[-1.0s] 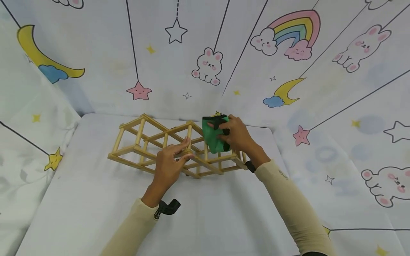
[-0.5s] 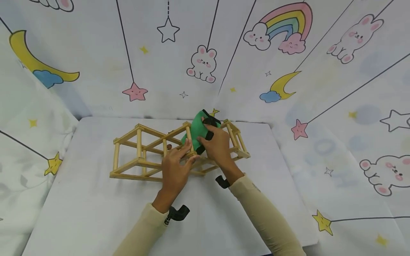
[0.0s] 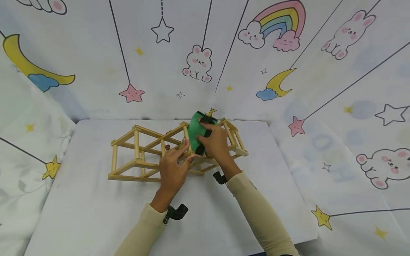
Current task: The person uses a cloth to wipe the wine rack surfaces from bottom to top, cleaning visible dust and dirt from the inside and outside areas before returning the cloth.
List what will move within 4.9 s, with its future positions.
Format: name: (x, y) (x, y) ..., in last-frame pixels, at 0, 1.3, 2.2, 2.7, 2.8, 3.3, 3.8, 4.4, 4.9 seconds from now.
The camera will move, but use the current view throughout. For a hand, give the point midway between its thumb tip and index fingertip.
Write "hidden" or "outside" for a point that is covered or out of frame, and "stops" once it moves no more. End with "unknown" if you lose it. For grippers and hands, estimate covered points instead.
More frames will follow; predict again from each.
green cloth with black trim: hidden (181, 149) (180, 151) (183, 142) (183, 142) (181, 139) (181, 141) (178, 149) (178, 149)
left hand: (194, 149) (138, 155) stops

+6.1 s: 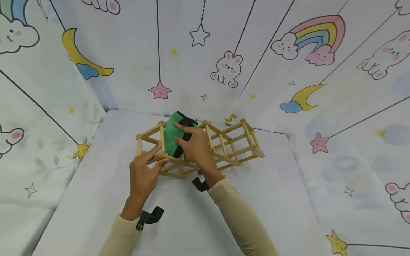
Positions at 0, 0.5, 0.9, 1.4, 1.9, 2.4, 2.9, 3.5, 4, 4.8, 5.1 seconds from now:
green cloth with black trim: (178, 134) (176, 139) (177, 139) (178, 139) (163, 152) (160, 154) (157, 153) (168, 150) (185, 134) (256, 146) (261, 155)
left hand: (165, 151) (166, 152) (166, 152) (155, 155) (141, 161) (141, 161) (142, 161) (143, 161) (143, 159) (170, 151) (173, 148)

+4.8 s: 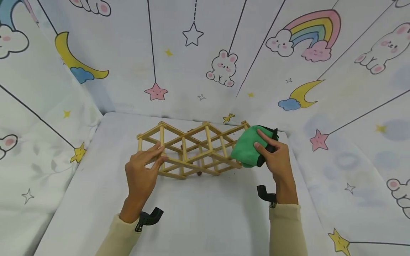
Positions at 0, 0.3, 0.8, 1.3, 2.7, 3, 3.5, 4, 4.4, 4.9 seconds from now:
green cloth with black trim: (253, 146) (258, 154) (258, 164) (249, 175) (262, 170) (253, 177) (252, 143) (233, 136) (232, 140) (234, 142)
wooden lattice wine rack: (197, 150) (201, 151) (204, 150) (209, 151) (219, 156) (216, 157) (217, 157) (216, 159) (208, 159) (200, 155)
left hand: (165, 152) (168, 150) (171, 138) (176, 121) (211, 139) (209, 135) (219, 168) (215, 179) (194, 166) (174, 151)
right hand: (258, 138) (263, 145) (263, 156) (253, 167) (266, 161) (257, 169) (254, 136) (233, 128) (233, 133) (237, 132)

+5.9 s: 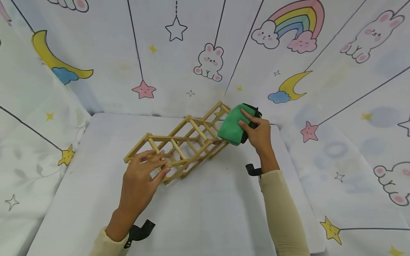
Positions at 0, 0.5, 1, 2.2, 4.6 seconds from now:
green cloth with black trim: (238, 124) (237, 136) (262, 146) (243, 158) hidden
left hand: (169, 165) (150, 144) (148, 134) stops
right hand: (242, 116) (241, 128) (265, 137) (248, 151) unknown

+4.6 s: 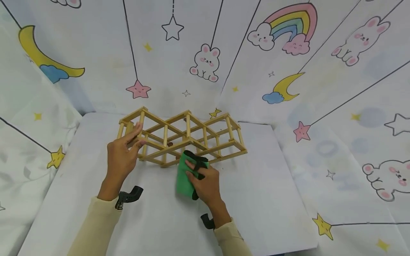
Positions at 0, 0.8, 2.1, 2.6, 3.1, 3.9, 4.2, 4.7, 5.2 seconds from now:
green cloth with black trim: hidden (203, 167) (182, 170) (183, 164) (173, 173) (159, 175) (156, 170) (153, 167) (162, 171)
left hand: (145, 131) (144, 133) (145, 134) (145, 134) (146, 133) (140, 125) (148, 123) stops

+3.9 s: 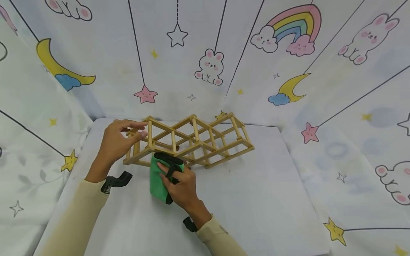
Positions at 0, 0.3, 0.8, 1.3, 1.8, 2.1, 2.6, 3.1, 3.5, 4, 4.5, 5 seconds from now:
green cloth with black trim: (165, 177) (162, 172) (159, 169) (168, 173) (160, 175) (142, 185) (138, 182) (142, 179) (138, 190) (143, 184) (140, 183) (152, 185)
left hand: (147, 129) (154, 126) (155, 128) stops
right hand: (160, 169) (157, 165) (158, 165) (167, 169) (159, 169) (141, 177) (138, 173) (142, 171) (133, 186) (144, 182) (143, 181) (147, 180)

